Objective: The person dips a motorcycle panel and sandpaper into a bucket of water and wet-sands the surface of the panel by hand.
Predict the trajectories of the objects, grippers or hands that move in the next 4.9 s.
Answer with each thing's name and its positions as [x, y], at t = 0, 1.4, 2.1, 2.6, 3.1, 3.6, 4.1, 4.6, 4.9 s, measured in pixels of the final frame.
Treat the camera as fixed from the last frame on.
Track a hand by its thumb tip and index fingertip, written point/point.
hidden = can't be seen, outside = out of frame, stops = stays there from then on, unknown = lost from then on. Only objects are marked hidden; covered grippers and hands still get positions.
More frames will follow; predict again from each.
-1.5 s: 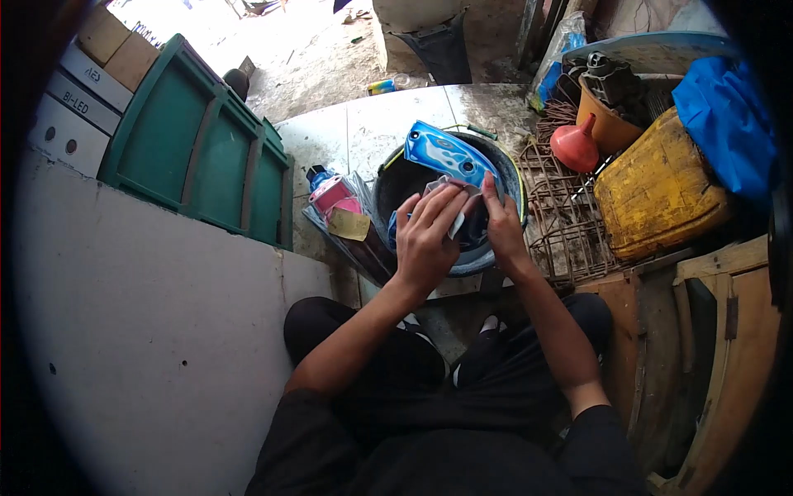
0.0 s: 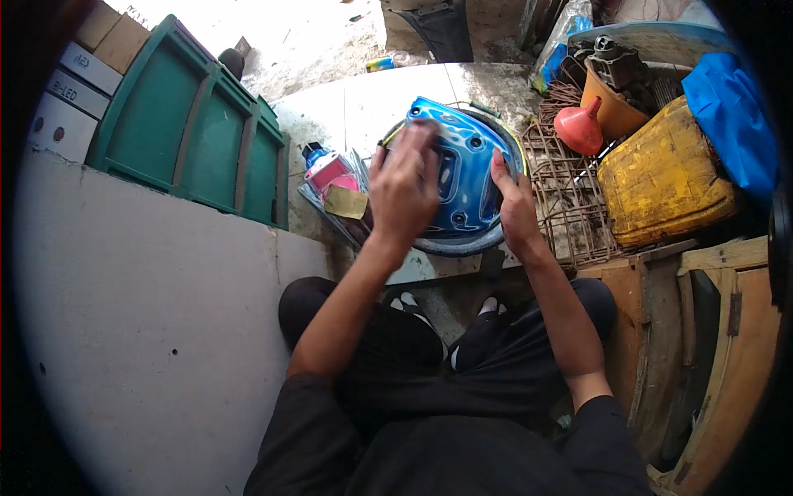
blue motorcycle panel: [461, 167] [465, 165] [457, 166] [453, 184] [450, 188] [450, 193] [447, 193] [451, 186] [452, 185]
reddish-brown sandpaper: [420, 140] [438, 150] [416, 137] [422, 135] [418, 139] [427, 150] [437, 156] [441, 165] [454, 173]
left hand: [430, 158]/[431, 132] [450, 176]/[452, 141] [428, 155]/[426, 123] [436, 162]/[436, 127] [432, 159]/[430, 137] [432, 162]/[436, 147] [443, 166]/[451, 154] [446, 168]/[452, 153] [458, 180]/[465, 167]
right hand: [499, 152]/[480, 178] [500, 145]/[476, 166] [493, 149]/[473, 180] [450, 196]/[449, 196] [450, 200]/[453, 199] [448, 203]/[452, 201] [451, 198]/[456, 196] [455, 196]/[458, 193] [454, 196]/[459, 191]

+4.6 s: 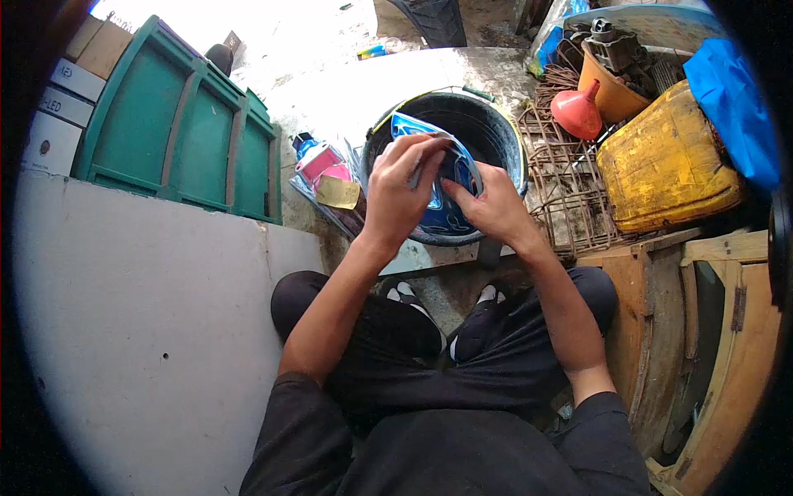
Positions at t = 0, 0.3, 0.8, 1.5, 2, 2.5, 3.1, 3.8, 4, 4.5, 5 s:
reddish-brown sandpaper: [430, 151] [444, 160] [443, 160] [417, 142] [416, 140] [431, 150] [419, 143] [436, 157] [416, 141] [449, 168] [419, 143]
left hand: [436, 155]/[441, 139] [449, 167]/[456, 153] [449, 163]/[455, 153] [428, 149]/[428, 135] [426, 143]/[430, 132] [436, 153]/[440, 143] [427, 148]/[429, 134] [439, 158]/[441, 146] [423, 144]/[427, 133] [455, 169]/[461, 161] [428, 146]/[429, 138]

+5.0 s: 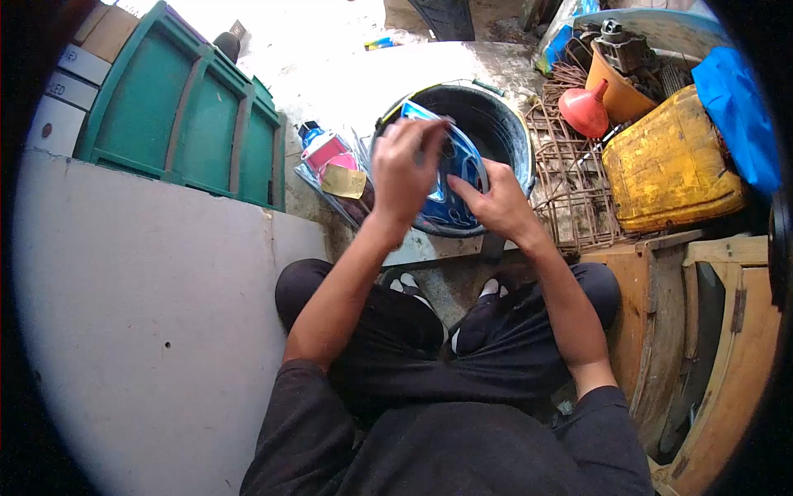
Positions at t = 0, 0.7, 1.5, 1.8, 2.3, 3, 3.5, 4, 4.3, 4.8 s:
reddish-brown sandpaper: [432, 133] [469, 164] [431, 130] [449, 142] [437, 135] [446, 145] [441, 138] [431, 132] [419, 128] [464, 156]
left hand: [442, 137]/[443, 129] [477, 167]/[482, 160] [439, 133]/[444, 123] [455, 146]/[458, 136] [444, 138]/[445, 127] [453, 143]/[456, 134] [449, 138]/[452, 129] [440, 132]/[442, 124] [430, 129]/[433, 120] [467, 156]/[471, 146]

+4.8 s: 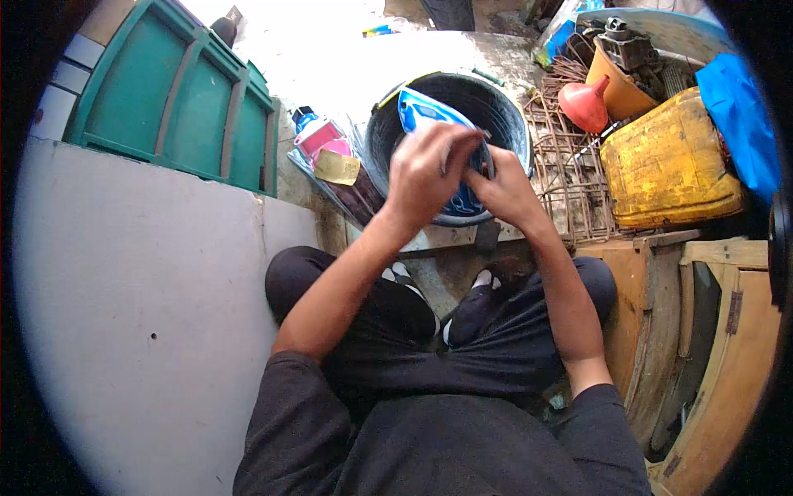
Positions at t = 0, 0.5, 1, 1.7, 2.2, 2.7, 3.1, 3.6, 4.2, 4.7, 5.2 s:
reddish-brown sandpaper: [465, 143] [403, 105] [469, 145] [471, 149] [407, 102] [464, 144] [465, 145] [401, 103] [435, 118] [392, 99] [409, 102]
left hand: [468, 143]/[472, 133] [416, 106]/[417, 99] [472, 144]/[480, 137] [478, 150]/[485, 143] [424, 107]/[427, 99] [465, 144]/[474, 135] [466, 146]/[471, 140] [423, 105]/[426, 98] [443, 120]/[444, 113] [402, 97]/[401, 92] [415, 98]/[416, 91]

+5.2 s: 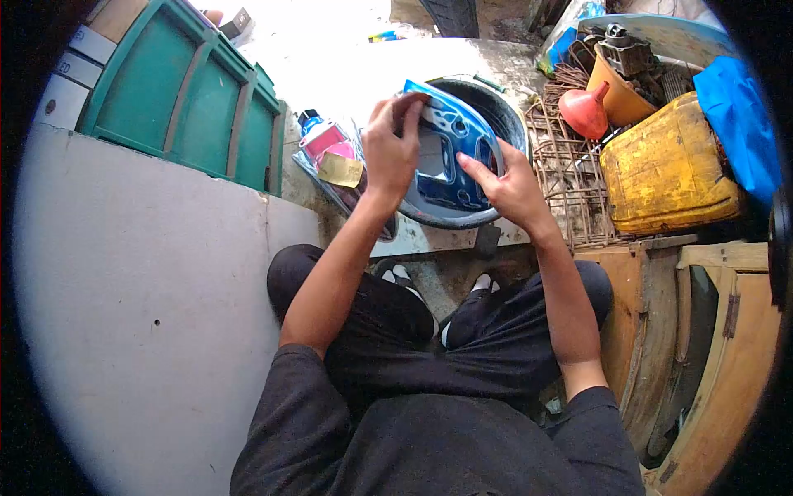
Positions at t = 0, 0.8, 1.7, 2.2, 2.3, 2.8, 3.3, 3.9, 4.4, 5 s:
blue motorcycle panel: [460, 146] [458, 139] [457, 151] [467, 143] [455, 144] [450, 134] [453, 144] [448, 141] [457, 131] [458, 129]
reddish-brown sandpaper: [409, 107] [394, 86] [416, 89] [460, 116] [395, 79] [463, 122] [437, 107] [421, 104] [443, 104] [473, 125]
left hand: [415, 103]/[416, 96] [403, 93]/[401, 71] [428, 108]/[428, 79] [457, 142]/[466, 112] [425, 106]/[421, 78] [459, 148]/[468, 114] [447, 131]/[450, 102] [431, 124]/[435, 97] [454, 131]/[455, 96] [467, 149]/[477, 117]
right hand: [461, 159]/[459, 152] [466, 137]/[464, 132] [465, 145]/[461, 138] [467, 145]/[464, 138] [464, 148]/[461, 141] [457, 153]/[460, 140] [458, 161]/[455, 142] [454, 163]/[453, 144] [464, 151]/[463, 137] [465, 151]/[465, 137]

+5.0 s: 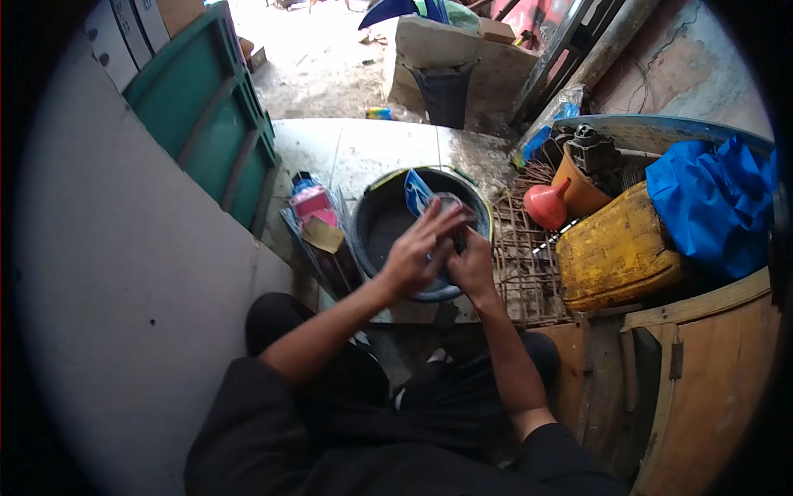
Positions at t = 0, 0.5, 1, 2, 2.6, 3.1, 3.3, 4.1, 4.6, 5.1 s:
blue motorcycle panel: [436, 216] [440, 233] [446, 227] [444, 235] [439, 247] [444, 244] [443, 244] stops
reddish-brown sandpaper: [450, 215] [405, 191] [413, 189] [422, 196] [417, 198] [446, 221] [446, 229] [441, 234] [422, 210] [434, 221]
left hand: [442, 234]/[454, 209] [421, 206]/[421, 182] [428, 211]/[429, 187] [432, 221]/[435, 193] [435, 222]/[438, 194] [453, 247]/[461, 219] [452, 246]/[461, 228] [441, 247]/[454, 238] [434, 222]/[441, 215] [439, 229]/[445, 222]
right hand: [440, 235]/[441, 223] [447, 222]/[443, 222] [484, 208]/[454, 222] [490, 211]/[451, 233] [500, 213]/[453, 222] [509, 213]/[451, 221] [501, 212]/[447, 222] [490, 214]/[443, 235] [488, 213]/[442, 232] [492, 214]/[444, 241]

